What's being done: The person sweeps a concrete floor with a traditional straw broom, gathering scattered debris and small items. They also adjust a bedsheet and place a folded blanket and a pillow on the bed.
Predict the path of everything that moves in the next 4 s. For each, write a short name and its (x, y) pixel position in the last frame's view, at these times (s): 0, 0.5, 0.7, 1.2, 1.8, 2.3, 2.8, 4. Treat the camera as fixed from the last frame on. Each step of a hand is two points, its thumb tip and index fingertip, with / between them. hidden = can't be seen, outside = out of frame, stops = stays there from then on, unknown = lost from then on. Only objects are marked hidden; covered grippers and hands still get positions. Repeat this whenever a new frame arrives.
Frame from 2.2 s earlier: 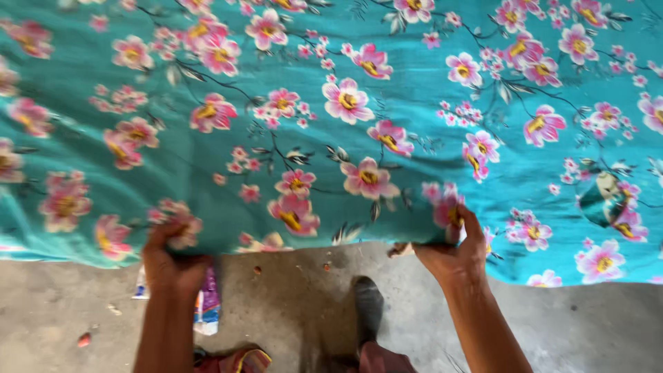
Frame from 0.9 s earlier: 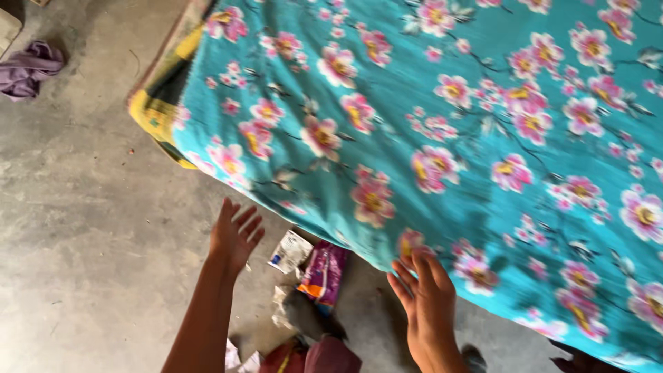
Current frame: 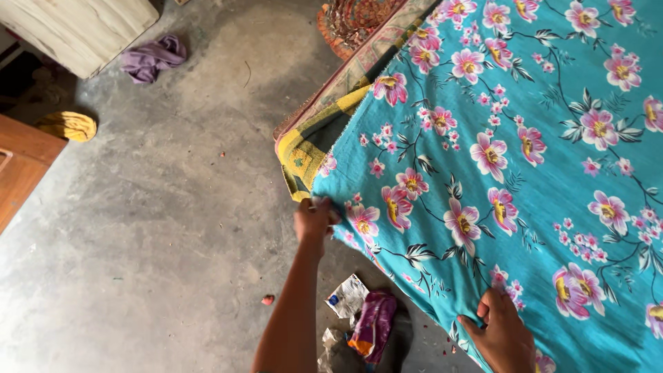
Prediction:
turquoise floral bedsheet: (508, 166) (535, 178) (537, 201) (532, 229) (544, 193) (598, 209) (573, 184) outside
left hand: (326, 201)/(319, 201) (310, 202)/(291, 202) (332, 190)/(332, 199) (345, 182)/(337, 192) (352, 146)/(332, 127) (346, 154)/(327, 117) (382, 159)/(371, 129) outside
right hand: (458, 320)/(486, 315) (440, 337)/(448, 329) (446, 317)/(428, 313) (457, 279)/(441, 285) (476, 280)/(474, 263) (471, 254)/(476, 245) (437, 224)/(454, 189) (412, 310)/(399, 292)

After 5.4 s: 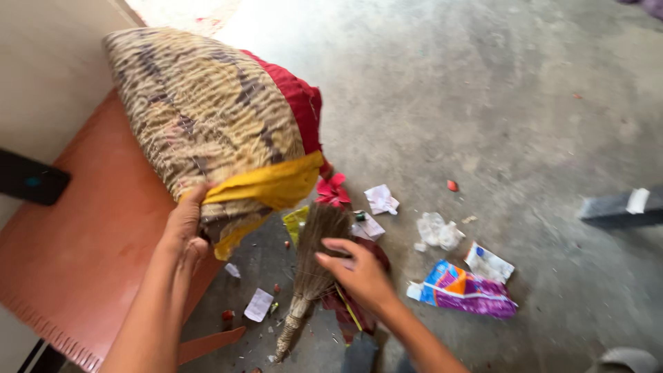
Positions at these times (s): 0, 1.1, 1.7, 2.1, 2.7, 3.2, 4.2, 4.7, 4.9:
folded beige blanket with red and yellow trim: (212, 130) outside hidden hidden outside outside hidden hidden hidden
left hand: (214, 179)/(223, 186) outside unknown

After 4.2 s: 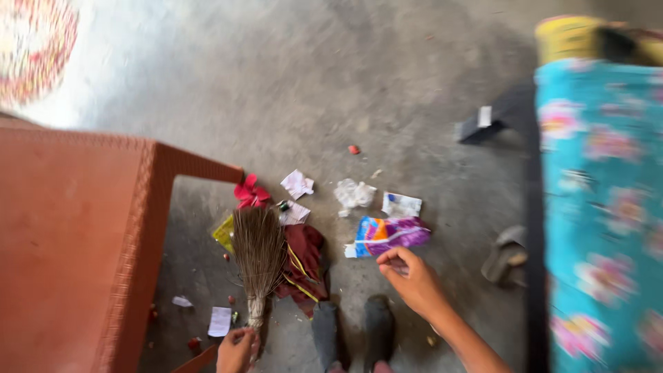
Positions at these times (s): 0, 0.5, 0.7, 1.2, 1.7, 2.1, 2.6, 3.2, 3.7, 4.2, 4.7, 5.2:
straw broom: (258, 269) (256, 267) (258, 270) (250, 251) (333, 207) outside outside outside outside outside outside outside
left hand: (252, 324)/(250, 326) (266, 298)/(234, 297) (274, 302)/(249, 303) (269, 282)/(250, 285) (378, 248)/(372, 244) unknown
right hand: (384, 269)/(384, 265) (344, 239)/(345, 235) (348, 247)/(349, 243) (365, 219)/(363, 214) (637, 236)/(594, 220) unknown

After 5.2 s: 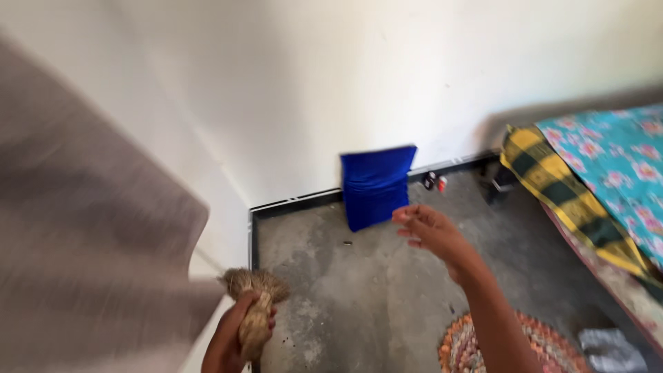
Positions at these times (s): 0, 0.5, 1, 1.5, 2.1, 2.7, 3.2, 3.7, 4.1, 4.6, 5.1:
straw broom: (255, 306) (283, 185) (318, 231) stops
blue velvet pillow: (376, 186) (376, 186) (376, 186) (376, 186) (377, 186) (378, 186) (389, 186) (464, 176) (541, 126) (547, 116) (620, 100)
left hand: (257, 296)/(263, 304) (287, 176)/(293, 184) (321, 103)/(311, 105) (363, 106)/(357, 103) (361, 159)/(354, 148) (360, 158)/(356, 152) (383, 164)/(374, 166) (467, 71)/(453, 78) (511, 8)/(502, 15) outside outside
right hand: (404, 218)/(398, 219) (412, 116)/(411, 123) (403, 64)/(404, 72) (397, 68)/(397, 74) (405, 123)/(405, 126) (419, 141)/(419, 146) (422, 153)/(424, 157) (466, 151)/(451, 158) (536, 123)/(523, 125) (592, 91)/(578, 95) (662, 71)/(651, 79)

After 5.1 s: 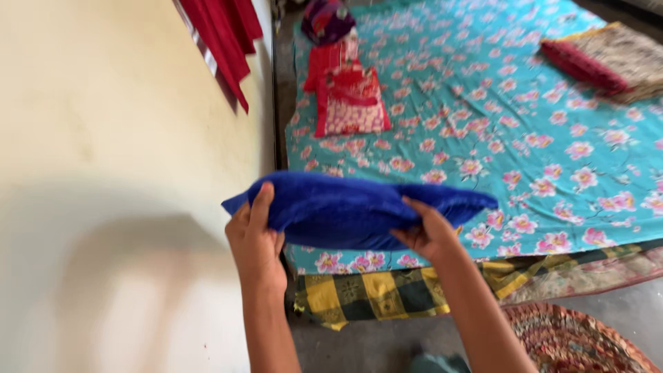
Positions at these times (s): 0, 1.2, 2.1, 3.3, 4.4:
blue velvet pillow: (352, 212) (340, 200) (340, 200) (340, 200) hidden
left hand: (267, 187)/(271, 210) (298, 155)/(303, 156) (192, 363)/(203, 344) unknown
right hand: (406, 200)/(401, 208) (363, 122)/(361, 123) (365, 243)/(358, 233) outside outside

